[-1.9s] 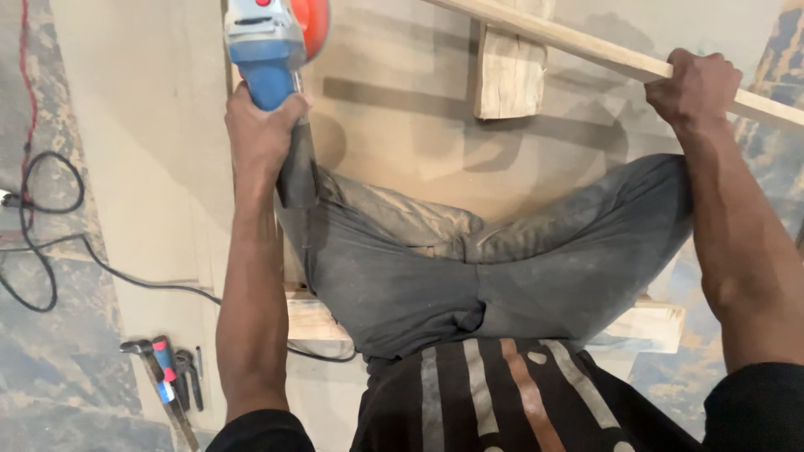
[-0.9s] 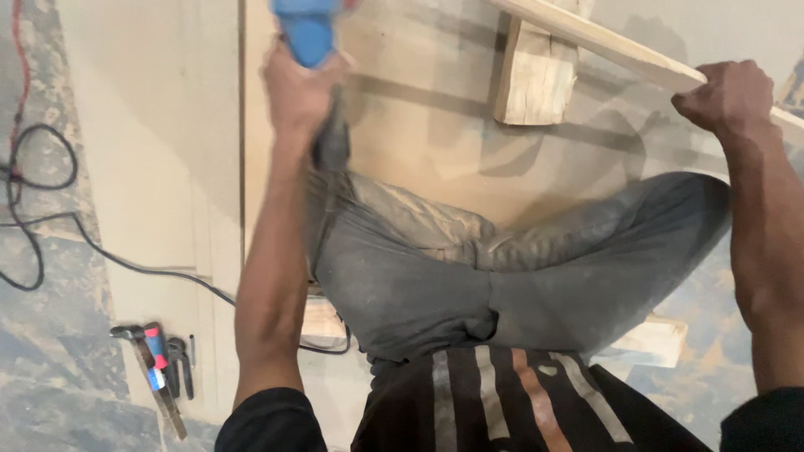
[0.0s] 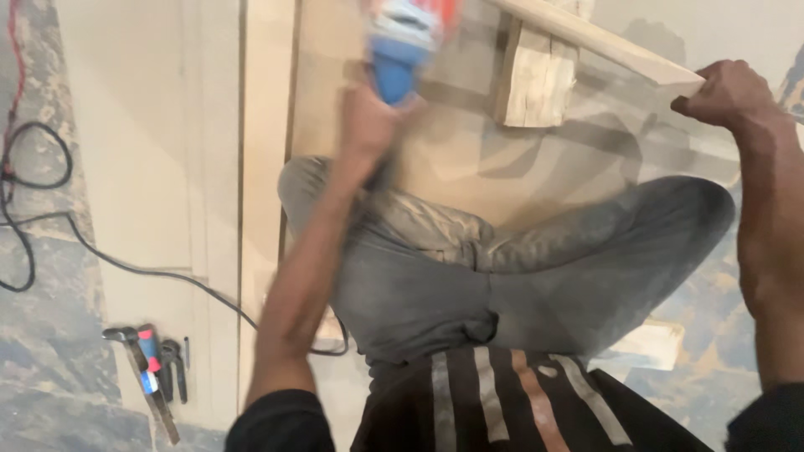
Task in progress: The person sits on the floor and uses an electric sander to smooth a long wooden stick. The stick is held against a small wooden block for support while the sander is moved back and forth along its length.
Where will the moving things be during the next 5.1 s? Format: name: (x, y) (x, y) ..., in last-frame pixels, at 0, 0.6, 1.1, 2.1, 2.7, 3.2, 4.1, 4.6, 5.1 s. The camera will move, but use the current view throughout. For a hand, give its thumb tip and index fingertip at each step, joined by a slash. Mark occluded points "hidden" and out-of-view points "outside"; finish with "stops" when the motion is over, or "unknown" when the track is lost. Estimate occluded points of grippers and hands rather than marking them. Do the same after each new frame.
blue electric sander with orange disc: (396, 65) (249, 23) (470, 85) (299, 26) (504, 96) (211, 24) (506, 100) (399, 58) (274, 8)
long pale wooden stick: (653, 68) (643, 77) (660, 68) (654, 73) (662, 77) (692, 95) (655, 67) stops
left hand: (420, 96)/(380, 63) (284, 34)/(270, 36) (471, 121)/(442, 59) (335, 47)/(308, 31) (499, 134)/(477, 89) (250, 51)/(241, 47) (503, 137)/(480, 93) (430, 89)/(401, 62) (309, 31)/(294, 32)
right hand: (676, 103)/(693, 88) (669, 109)/(688, 97) (682, 94)/(693, 88) (686, 100)/(689, 93) (675, 94)/(687, 88) (612, 77)/(624, 72) (665, 87)/(668, 80) (665, 89)/(670, 78) (652, 96)/(667, 87)

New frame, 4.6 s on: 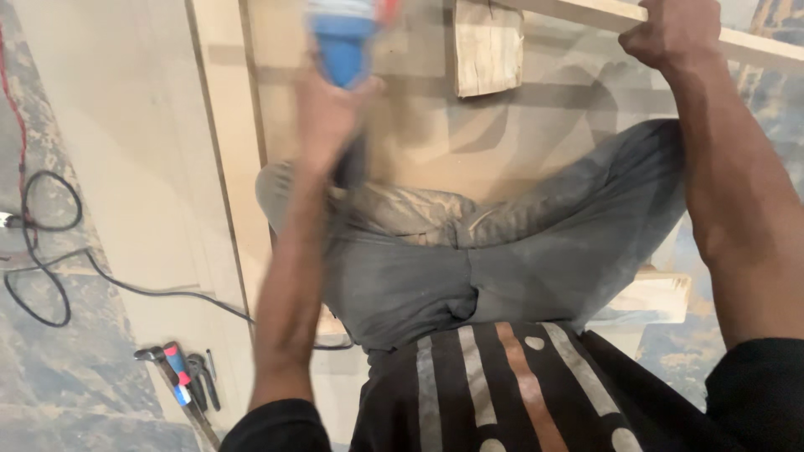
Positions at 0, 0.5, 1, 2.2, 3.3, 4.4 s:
blue electric sander with orange disc: (340, 53) (207, 26) (460, 84) (232, 46) (390, 70) (270, 81)
long pale wooden stick: (622, 15) (627, 18) (637, 4) (625, 17) (636, 9) (618, 26)
left hand: (377, 80)/(345, 57) (247, 42)/(235, 45) (460, 125)/(432, 79) (271, 62)/(256, 62) (407, 102)/(359, 47) (307, 101)/(271, 76)
right hand: (640, 34)/(645, 21) (628, 44)/(644, 32) (633, 38)/(655, 26) (639, 37)/(647, 26) (649, 39)/(664, 25) (633, 50)/(637, 38)

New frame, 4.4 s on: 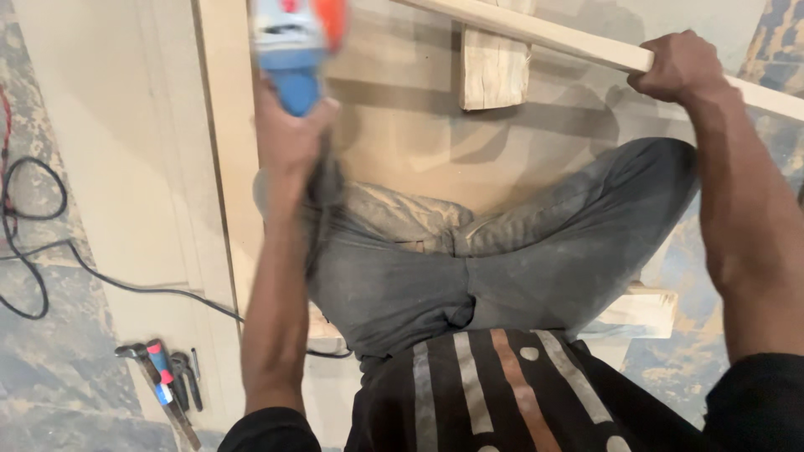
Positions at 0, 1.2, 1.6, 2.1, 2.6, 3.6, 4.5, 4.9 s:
blue electric sander with orange disc: (294, 80) (456, 104) (198, 56) (406, 107) (310, 55) (326, 49) stops
long pale wooden stick: (622, 55) (630, 48) (625, 52) (627, 44) (681, 46) (691, 40) (704, 31) (701, 26)
left hand: (329, 102)/(293, 76) (465, 137)/(425, 79) (237, 59)/(206, 48) (435, 132)/(391, 79) (340, 57)/(293, 50) outside outside outside
right hand: (635, 78)/(639, 67) (638, 68)/(647, 62) (646, 80)/(657, 65) (640, 75)/(649, 63) (648, 58)/(663, 22) (591, 22)/outside (591, 3)/outside outside

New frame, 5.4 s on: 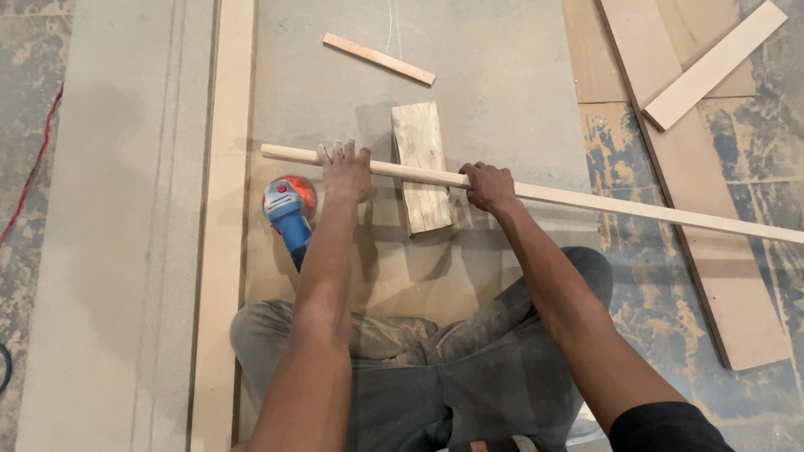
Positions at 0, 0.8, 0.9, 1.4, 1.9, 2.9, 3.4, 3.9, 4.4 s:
long pale wooden stick: (536, 193) (537, 191) (537, 191) (538, 190) (538, 191) (542, 196) (539, 194) (556, 192) (555, 196)
left hand: (366, 189)/(363, 151) (368, 187)/(364, 149) (368, 186)/(364, 148) (366, 185)/(364, 148) (366, 186)/(364, 150) (370, 186)/(364, 162) (365, 179)/(366, 170) (353, 168)/(339, 157) (441, 184)/(440, 184)
right hand: (473, 188)/(464, 175) (475, 186)/(465, 175) (475, 186)/(465, 175) (475, 186)/(466, 174) (475, 188)/(465, 175) (475, 193)/(466, 180) (467, 199)/(467, 183) (487, 187)/(484, 175) (488, 185)/(484, 181)

